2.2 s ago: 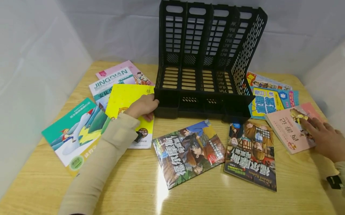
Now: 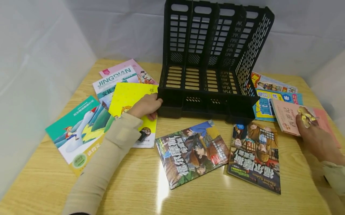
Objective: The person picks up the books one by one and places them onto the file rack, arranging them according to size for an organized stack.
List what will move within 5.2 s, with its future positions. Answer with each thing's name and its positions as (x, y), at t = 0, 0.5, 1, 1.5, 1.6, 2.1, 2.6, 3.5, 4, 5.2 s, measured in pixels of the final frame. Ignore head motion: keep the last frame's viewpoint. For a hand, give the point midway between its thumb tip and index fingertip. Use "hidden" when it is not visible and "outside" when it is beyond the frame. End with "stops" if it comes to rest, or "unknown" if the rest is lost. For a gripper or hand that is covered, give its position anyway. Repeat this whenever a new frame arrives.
pink paperback book: (302, 121) (307, 106) (309, 103) (306, 96) (307, 94) (303, 82) (290, 68) (263, 49) (254, 47) (224, 55)
right hand: (293, 125) (303, 115) (308, 112) (303, 105) (302, 105) (292, 91) (276, 80) (248, 62) (241, 55) (218, 62)

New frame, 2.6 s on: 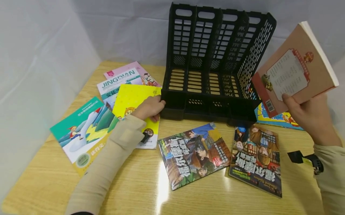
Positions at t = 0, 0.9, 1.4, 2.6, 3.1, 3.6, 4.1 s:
pink paperback book: (292, 72) (265, 53) (257, 51) (227, 59) (222, 59) (219, 59) (218, 60)
right hand: (278, 84) (250, 66) (243, 59) (221, 65) (216, 64) (213, 64) (211, 64)

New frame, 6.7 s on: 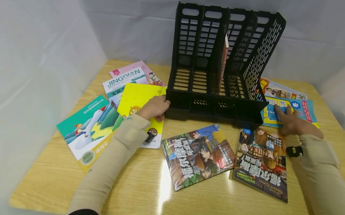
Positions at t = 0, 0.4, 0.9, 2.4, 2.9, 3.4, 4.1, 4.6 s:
teal-blue and yellow book: (288, 111) (289, 111) (289, 102) hidden (278, 46) (273, 48) (241, 45) (231, 51)
right hand: (271, 117) (269, 115) (277, 109) unknown

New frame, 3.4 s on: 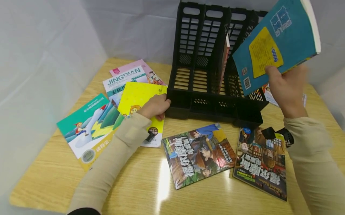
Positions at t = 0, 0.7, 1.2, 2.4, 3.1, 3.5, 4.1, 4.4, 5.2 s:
teal-blue and yellow book: (275, 48) (242, 45) (233, 50) (229, 58) (227, 60) stops
right hand: (266, 52) (234, 48) (223, 58) (219, 68) (217, 75) stops

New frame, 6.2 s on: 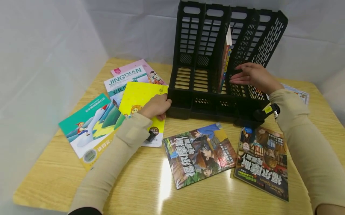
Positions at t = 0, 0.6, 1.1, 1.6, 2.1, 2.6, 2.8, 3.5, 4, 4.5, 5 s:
pale gray-blue illustrated book: (296, 93) (296, 93) (296, 93) (284, 93) (283, 92) (283, 81) (297, 76) (308, 47) (301, 39) (254, 44) (243, 42)
right hand: (232, 69) (247, 71) (262, 87) (270, 101) (270, 96) (280, 94) (290, 82) (299, 52) (296, 43) (247, 50) (237, 47)

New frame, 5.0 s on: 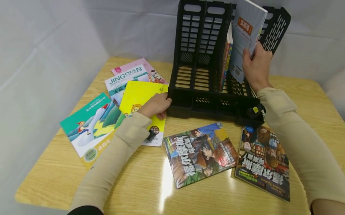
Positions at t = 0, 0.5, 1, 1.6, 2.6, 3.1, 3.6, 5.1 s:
pale gray-blue illustrated book: (244, 41) (241, 40) (236, 45) (234, 47) (230, 56) stops
right hand: (239, 45) (235, 46) (229, 53) (229, 63) (221, 73) (222, 75) (230, 83) (213, 128)

